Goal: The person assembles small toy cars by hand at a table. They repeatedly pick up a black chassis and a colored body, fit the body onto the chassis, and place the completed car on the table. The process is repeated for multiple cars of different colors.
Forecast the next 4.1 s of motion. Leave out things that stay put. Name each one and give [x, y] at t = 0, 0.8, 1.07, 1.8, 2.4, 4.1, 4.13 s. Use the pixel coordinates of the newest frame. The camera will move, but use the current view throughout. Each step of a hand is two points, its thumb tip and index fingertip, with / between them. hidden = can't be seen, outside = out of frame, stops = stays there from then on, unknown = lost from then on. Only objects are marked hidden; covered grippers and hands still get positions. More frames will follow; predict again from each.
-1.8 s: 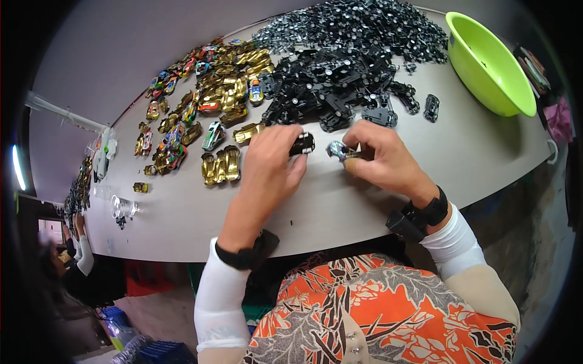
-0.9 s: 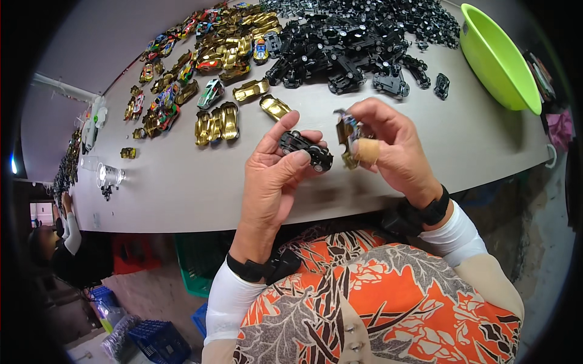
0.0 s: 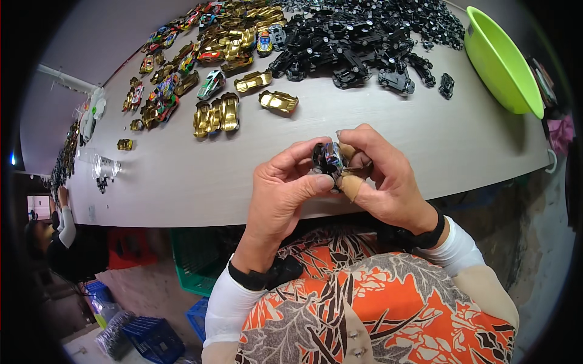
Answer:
blue patterned toy car body: [334, 161] [342, 171] [323, 167] [323, 178] [322, 177] [316, 175] [317, 177]
black toy car chassis: [322, 161] [331, 173] [320, 176] [319, 187] stops
small metal hand tool: [353, 169] [355, 170] [356, 170] [352, 182] [350, 183] [346, 166] [345, 169]
left hand: [331, 181]/[327, 141] [334, 188]/[336, 157] [332, 186]/[331, 168] [335, 196]/[332, 183] [333, 193]/[332, 181] [319, 186]/[324, 176] [320, 189]/[325, 179]
right hand: [345, 178]/[338, 146] [345, 185]/[341, 165] [360, 178]/[358, 176] [356, 189]/[355, 185] [353, 185]/[352, 186] [348, 174]/[343, 171] [347, 176]/[341, 174]

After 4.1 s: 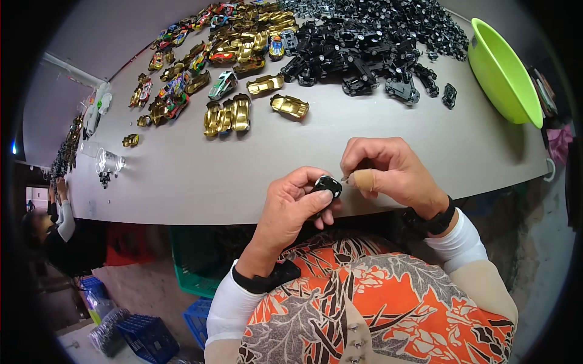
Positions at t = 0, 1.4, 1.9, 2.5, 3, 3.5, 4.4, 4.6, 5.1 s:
red and white toy car body with gold interior: [290, 106] [290, 106] [290, 106] [301, 130] [312, 162] [333, 187] [326, 169] [319, 174] [329, 156]
black toy car chassis: hidden hidden [330, 157] [251, 153] [285, 146] [307, 156] [306, 168] [303, 167] [304, 160]
small metal hand tool: [353, 173] [381, 67] hidden hidden [346, 145] hidden hidden [342, 183] [349, 174]
left hand: [329, 191]/[333, 182] [290, 141]/[291, 124] [314, 169]/[318, 137] [256, 166]/[262, 154] [299, 160]/[289, 141] [320, 169]/[302, 139] [324, 185]/[316, 155] [317, 186]/[313, 154] [306, 165]/[301, 140]
right hand: [355, 180]/[350, 177] [378, 72]/[376, 59] [331, 142]/[324, 133] [318, 135]/[307, 116] [341, 173]/[326, 132] [342, 177]/[331, 169] [334, 188]/[330, 170] [333, 191]/[327, 172] [335, 171]/[332, 148]

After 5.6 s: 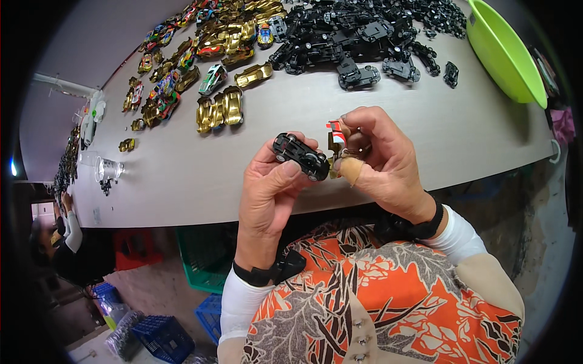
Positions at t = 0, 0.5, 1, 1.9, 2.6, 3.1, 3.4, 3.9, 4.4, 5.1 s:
red and white toy car body with gold interior: [336, 146] [339, 148] [327, 155] [329, 161] [318, 160] [311, 159] [303, 162] [326, 180] [298, 213] hidden
black toy car chassis: [301, 156] [306, 161] [313, 162] [322, 165] [327, 186] [309, 168] [310, 179] [321, 191] [297, 223] hidden
black toy car chassis: [362, 77] [362, 77] [362, 77] [362, 77] [362, 77] [362, 77] [362, 77] [362, 77] [362, 77] [324, 138]
small metal hand tool: [355, 151] [357, 153] [355, 159] [351, 168] [357, 176] [347, 176] [361, 156] [349, 179] [321, 212] hidden
left hand: [295, 165]/[296, 136] [305, 170]/[304, 140] [319, 176]/[312, 141] [326, 180]/[324, 144] [339, 191]/[343, 184] [310, 168]/[302, 149] [316, 173]/[319, 159] [335, 197]/[335, 185] [307, 225]/[305, 213] [284, 174]/[281, 148]
right hand: [341, 166]/[339, 127] [343, 164]/[342, 132] [340, 168]/[336, 141] [340, 174]/[333, 154] [355, 183]/[350, 178] [347, 179]/[340, 172] [358, 163]/[357, 162] [347, 189]/[344, 186] [326, 210]/[318, 204] [350, 136]/[345, 129]

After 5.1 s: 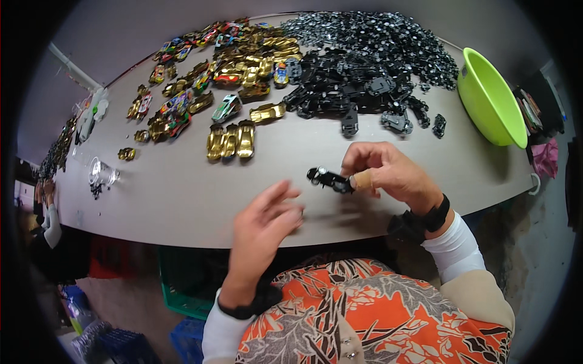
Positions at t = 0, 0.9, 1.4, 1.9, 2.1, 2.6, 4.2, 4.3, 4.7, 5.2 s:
red and white toy car body with gold interior: [268, 113] [281, 153] [309, 181] [338, 177] [331, 199] [343, 186] [336, 196] [336, 196] [336, 201] [338, 203]
black toy car chassis: [330, 180] [265, 209] [310, 207] [319, 203] [324, 212] [323, 201] [327, 201] [326, 201] [330, 204] [330, 212]
small metal hand tool: hidden hidden hidden [356, 172] hidden hidden [353, 206] [353, 206] [352, 212] [360, 214]
left hand: [292, 208]/[288, 185] [264, 200]/[261, 183] [308, 179]/[309, 180] [319, 199]/[322, 176] [313, 189]/[323, 185] [344, 210]/[341, 198] [331, 217]/[326, 179] [331, 217]/[327, 179] [331, 219]/[330, 186] [333, 221]/[334, 193]
right hand: [354, 180]/[349, 173] [296, 156]/[288, 133] [324, 198]/[321, 180] [349, 191]/[343, 168] [351, 198]/[340, 186] [341, 193]/[345, 174] [345, 212]/[340, 187] [345, 213]/[339, 188] [343, 217]/[336, 195] [345, 218]/[341, 202]

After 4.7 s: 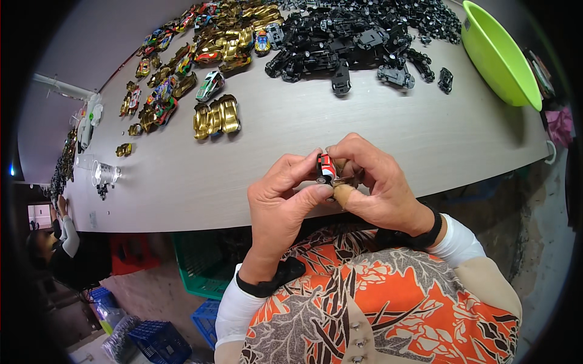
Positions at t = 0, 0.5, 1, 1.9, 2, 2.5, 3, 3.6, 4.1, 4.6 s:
red and white toy car body with gold interior: [327, 168] [330, 171] hidden hidden hidden [323, 182] [311, 171] hidden hidden hidden
black toy car chassis: [321, 172] [323, 181] [323, 194] [328, 196] [327, 193] [325, 190] [315, 191] [324, 204] [300, 230] hidden
small metal hand tool: [347, 179] [356, 181] [357, 181] [355, 193] [353, 190] [354, 183] [364, 178] [351, 196] [324, 219] [339, 187]
left hand: [325, 189]/[320, 151] [327, 191]/[326, 159] [337, 199]/[336, 190] [342, 200]/[340, 194] [341, 198]/[340, 194] [334, 198]/[332, 177] [323, 188]/[324, 167] [338, 211]/[338, 198] [308, 237]/[306, 222] [214, 248]/[207, 241]
right hand: [338, 186]/[326, 161] [341, 186]/[333, 169] [355, 188]/[350, 185] [357, 193]/[356, 191] [353, 190]/[355, 187] [352, 187]/[344, 179] [367, 185]/[366, 182] [351, 200]/[346, 195] [327, 217]/[318, 209] [358, 85]/[354, 67]

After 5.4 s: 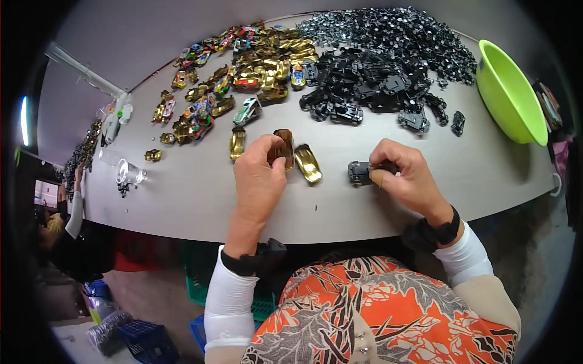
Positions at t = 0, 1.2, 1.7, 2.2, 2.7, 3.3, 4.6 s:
black toy car chassis: [363, 172] [386, 168] [386, 168] [386, 168] [386, 168] [373, 164] [368, 166]
red and blue toy car body with gold interior: [283, 147] [374, 179] [412, 188] [422, 190] [403, 189] [406, 170] [382, 157]
small metal hand tool: [383, 167] [402, 169] [421, 160] [434, 167] hidden hidden [395, 171]
left hand: [279, 160]/[279, 144] [369, 180]/[370, 177] [373, 159]/[376, 154] [396, 191]/[405, 182] [394, 183]/[398, 181] [362, 175]/[372, 154] [368, 173]/[364, 145]
right hand: [378, 175]/[378, 169] [400, 174]/[400, 156] [413, 163]/[416, 155] [434, 172]/[432, 165] [403, 202]/[397, 187] [404, 182]/[405, 169] [380, 179]/[387, 155]

